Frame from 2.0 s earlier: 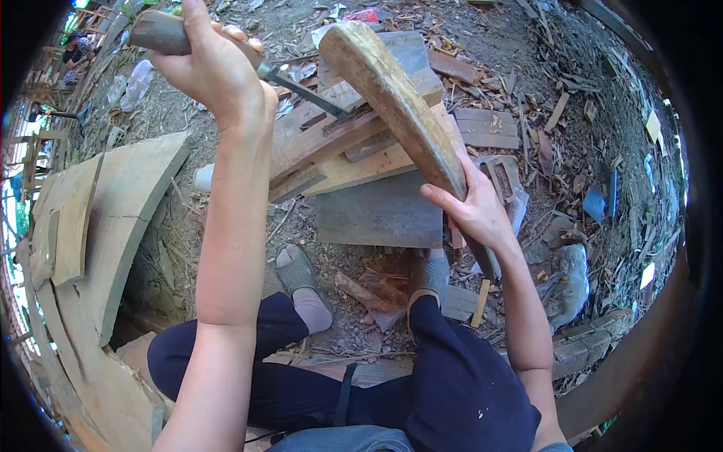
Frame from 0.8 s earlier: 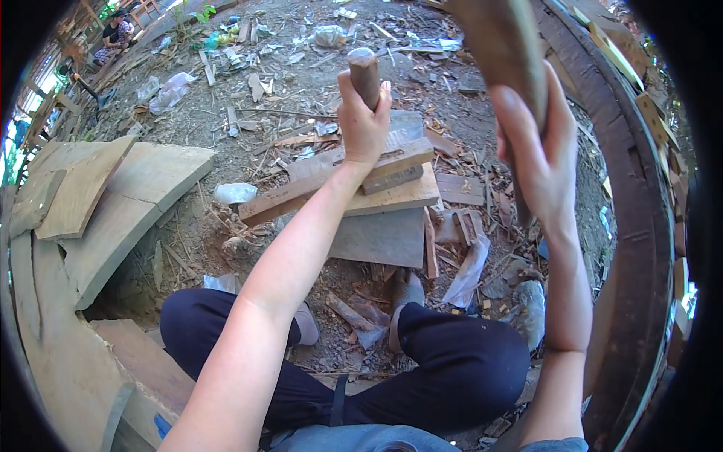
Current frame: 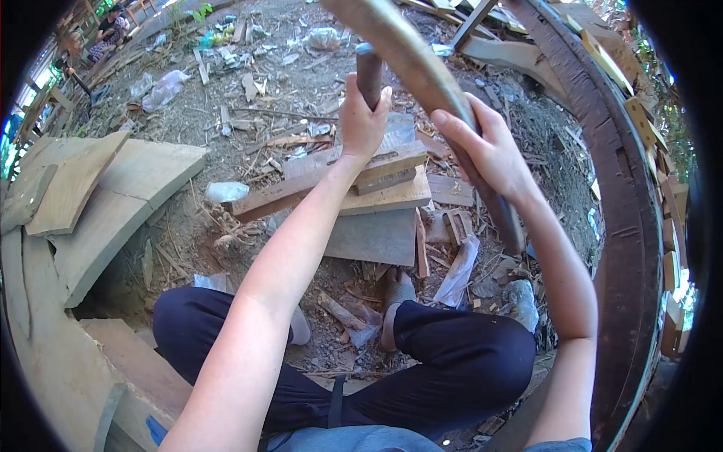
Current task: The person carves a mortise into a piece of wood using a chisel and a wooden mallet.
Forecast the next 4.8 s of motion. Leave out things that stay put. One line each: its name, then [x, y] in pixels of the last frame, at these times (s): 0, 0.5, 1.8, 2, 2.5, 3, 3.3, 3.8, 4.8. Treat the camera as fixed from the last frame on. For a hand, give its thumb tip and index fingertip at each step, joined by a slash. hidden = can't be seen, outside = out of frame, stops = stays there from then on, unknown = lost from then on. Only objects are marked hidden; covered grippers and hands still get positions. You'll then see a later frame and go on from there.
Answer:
wood-handled chisel: [368, 95] [348, 92] [322, 168] [328, 142] [348, 83] [352, 92] [374, 81] [379, 95] [365, 93]
long wooden club mallet: [447, 104] [417, 175] [422, 176] [419, 178] [419, 176] [418, 176] [418, 176] [507, 55] [452, 139]
wooden beam with mortise: [330, 181] [330, 181] [342, 176] [352, 167] [353, 159] [353, 159] [350, 162] [334, 164] [334, 164]
left hand: [393, 90]/[369, 81] [362, 64]/[345, 62] [344, 178]/[351, 151] [356, 159]/[355, 138] [370, 56]/[359, 63] [368, 62]/[358, 71] [397, 67]/[385, 78] [403, 82]/[383, 83] [387, 79]/[373, 85]
right hand: [441, 118]/[447, 113] [417, 189]/[425, 189] [423, 187]/[424, 187] [420, 191]/[426, 184] [421, 189]/[421, 188] [419, 191]/[423, 188] [418, 193]/[423, 184] [493, 53]/[488, 59] [444, 149]/[449, 153]

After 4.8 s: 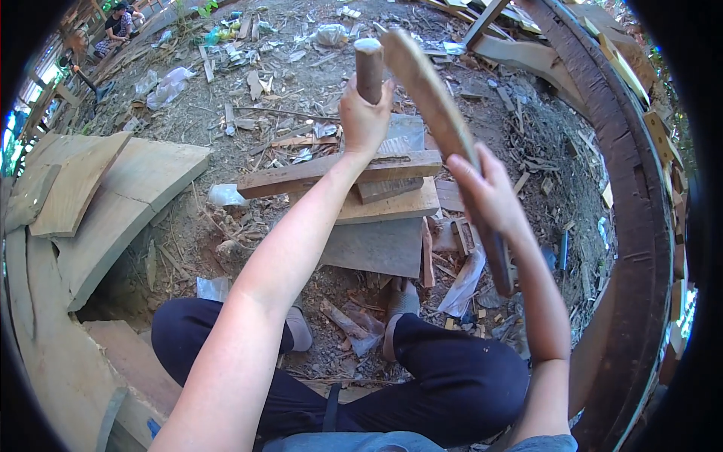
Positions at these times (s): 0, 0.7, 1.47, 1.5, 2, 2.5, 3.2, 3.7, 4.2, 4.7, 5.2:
wood-handled chisel: [368, 97] [331, 110] [318, 104] [318, 104] [329, 106] [377, 110] [384, 119] [357, 108] [314, 127] [318, 138] [320, 117]
long wooden club mallet: [461, 149] [422, 185] [420, 184] [420, 184] [417, 186] [489, 125] [465, 130] [424, 183] [416, 177] [433, 177] [436, 183]
wooden beam with mortise: [337, 173] [340, 177] [341, 175] [341, 175] [344, 187] [337, 187] stops
left hand: [392, 82]/[377, 88] [338, 77]/[332, 87] [325, 60]/[308, 68] [325, 61]/[307, 69] [341, 69]/[326, 77] [396, 90]/[377, 97] [400, 105]/[383, 101] [378, 98]/[359, 94] [333, 103]/[326, 109] [337, 118]/[332, 125] [335, 96]/[337, 114]
right hand: [452, 161]/[457, 163] [421, 205]/[433, 196] [417, 207]/[433, 195] [417, 207]/[433, 195] [414, 210]/[435, 198] [485, 152]/[486, 151] [467, 150]/[493, 128] [423, 205]/[444, 182] [414, 198]/[435, 175] [426, 195]/[448, 173] [439, 209]/[456, 181]

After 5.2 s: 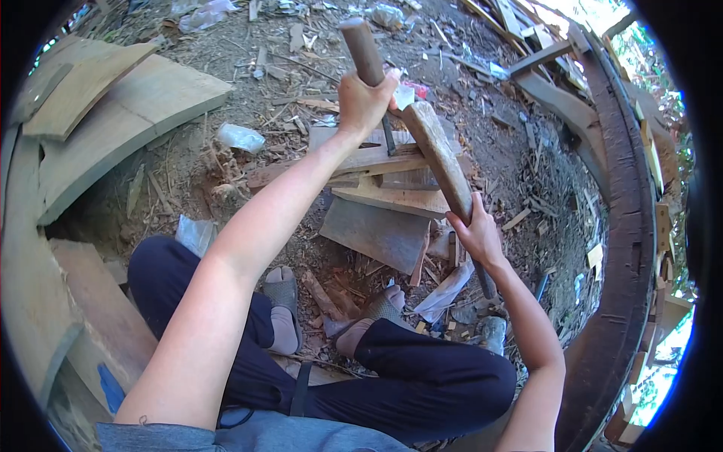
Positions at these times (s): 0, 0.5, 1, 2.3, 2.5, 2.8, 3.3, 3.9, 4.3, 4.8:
wood-handled chisel: [376, 88] [367, 86] [348, 78] [417, 95] [418, 98] [413, 98] [412, 99] [434, 123] [422, 91] [413, 91]
long wooden club mallet: [454, 190] [445, 187] [438, 197] [433, 199] [433, 201] [432, 200] [431, 199] [484, 188] [514, 166] [511, 162]
left hand: [399, 73]/[393, 92] [387, 67]/[381, 70] [356, 37]/[345, 50] [408, 32]/[422, 63] [405, 36]/[421, 67] [386, 29]/[416, 65] [391, 36]/[414, 67] [460, 125]/[457, 109] [443, 92]/[438, 94] [437, 82]/[431, 88]
right hand: [450, 216]/[472, 195] [441, 220]/[458, 204] [430, 227]/[448, 214] [427, 227]/[448, 211] [428, 228]/[448, 212] [427, 228]/[448, 211] [426, 228]/[448, 211] [465, 217]/[473, 206] [500, 209]/[521, 179] [500, 202]/[511, 173]

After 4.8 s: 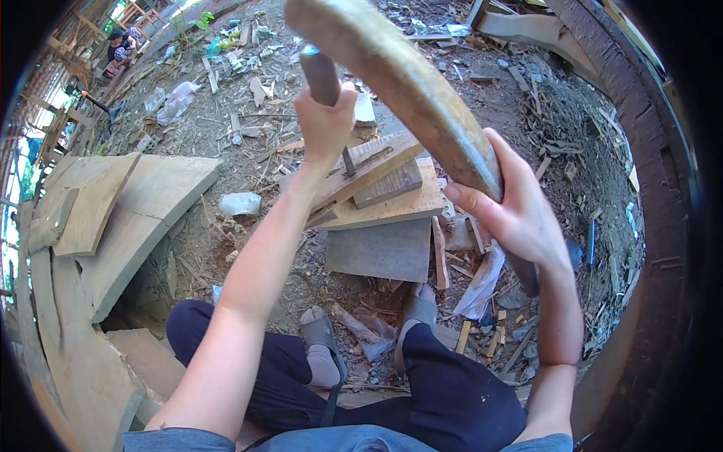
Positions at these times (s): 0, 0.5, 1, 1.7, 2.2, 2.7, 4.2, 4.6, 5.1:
wood-handled chisel: [331, 108] [410, 218] [329, 137] [315, 119] [321, 108] [380, 128] [388, 241] [303, 130] [270, 116]
long wooden club mallet: [450, 131] [431, 178] [432, 187] [427, 185] [429, 181] [592, 124] [423, 181] [425, 172] [423, 171]
wooden beam with mortise: [339, 183] [326, 195] [345, 184] [332, 185] [332, 185] [332, 185] [329, 189] [336, 181] [332, 179]
left hand: [350, 86]/[348, 94] [439, 229]/[437, 221] [361, 113]/[352, 121] [336, 86]/[334, 97] [346, 82]/[341, 92] [405, 123]/[399, 97] [416, 239]/[402, 241] [315, 104]/[310, 117] [272, 82]/[272, 96]
right hand: [450, 187]/[461, 142] [434, 207]/[445, 179] [431, 213]/[447, 186] [430, 213]/[446, 191] [429, 212]/[442, 185] [565, 135]/[536, 105] [428, 208]/[447, 184] [425, 190]/[445, 166] [424, 192]/[444, 171]

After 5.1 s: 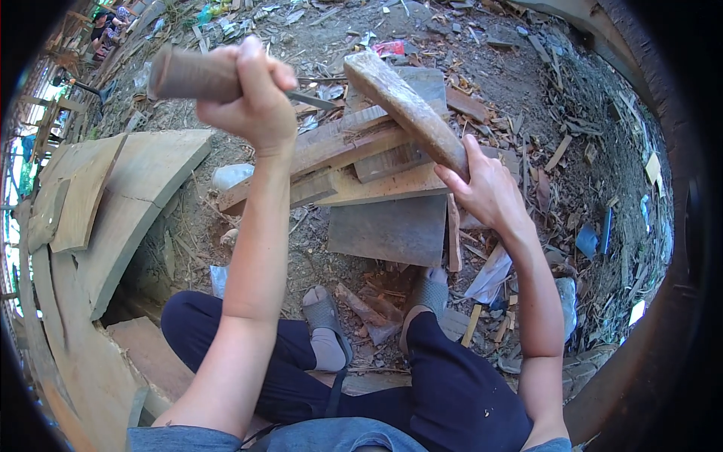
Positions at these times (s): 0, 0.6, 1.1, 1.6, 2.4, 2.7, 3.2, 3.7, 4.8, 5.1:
wood-handled chisel: [251, 84] [311, 75] [339, 69] [326, 69] [439, 154] [402, 171] [300, 62] [347, 68] [355, 68] [375, 111]
long wooden club mallet: [441, 145] [443, 146] [479, 99] [548, 60] [432, 127] [439, 143] [440, 151] [459, 140] [508, 98] [440, 151]
wooden beam with mortise: [334, 150] [334, 150] [334, 150] [334, 150] [322, 154] [322, 157] [333, 156] [333, 156] [333, 156] [317, 165]
left hand: [252, 40]/[252, 58] [331, 41]/[330, 50] [357, 49]/[351, 55] [352, 48]/[343, 57] [470, 163]/[465, 149] [444, 154]/[428, 159] [315, 13]/[311, 41] [373, 53]/[366, 59] [382, 58]/[374, 65] [411, 98]/[394, 90]
right hand: [442, 170]/[464, 146] [440, 171]/[464, 150] [477, 133]/[480, 123] [537, 107]/[519, 45] [452, 180]/[464, 143] [442, 176]/[463, 153] [441, 177]/[462, 152] [452, 160]/[458, 146] [500, 132]/[496, 123] [442, 178]/[463, 151]

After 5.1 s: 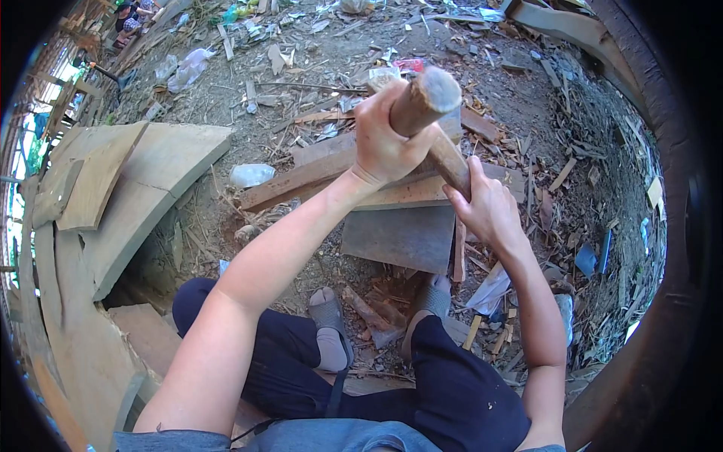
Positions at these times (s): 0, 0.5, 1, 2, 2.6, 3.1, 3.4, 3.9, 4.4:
wood-handled chisel: [400, 124] [395, 144] [292, 132] [363, 73] [349, 80] [359, 77] [356, 75] [383, 76] [383, 83]
long wooden club mallet: [452, 165] [454, 167] [451, 159] [447, 163] [447, 165] [448, 168] [449, 166] [490, 142] [551, 92]
wooden beam with mortise: [341, 169] [343, 167] [356, 158] stops
left hand: [432, 116]/[418, 107] [426, 131]/[415, 136] [267, 103]/[271, 113] [382, 48]/[379, 63] [364, 46]/[362, 60] [375, 36]/[368, 58] [374, 36]/[367, 58] [404, 61]/[395, 69] [407, 75]/[401, 70]
right hand: [453, 190]/[473, 167] [454, 189]/[474, 167] [454, 185]/[474, 160] [451, 193]/[470, 166] [450, 193]/[471, 163] [450, 194]/[471, 164] [450, 193]/[471, 165] [481, 167]/[484, 156] [550, 154]/[548, 112]

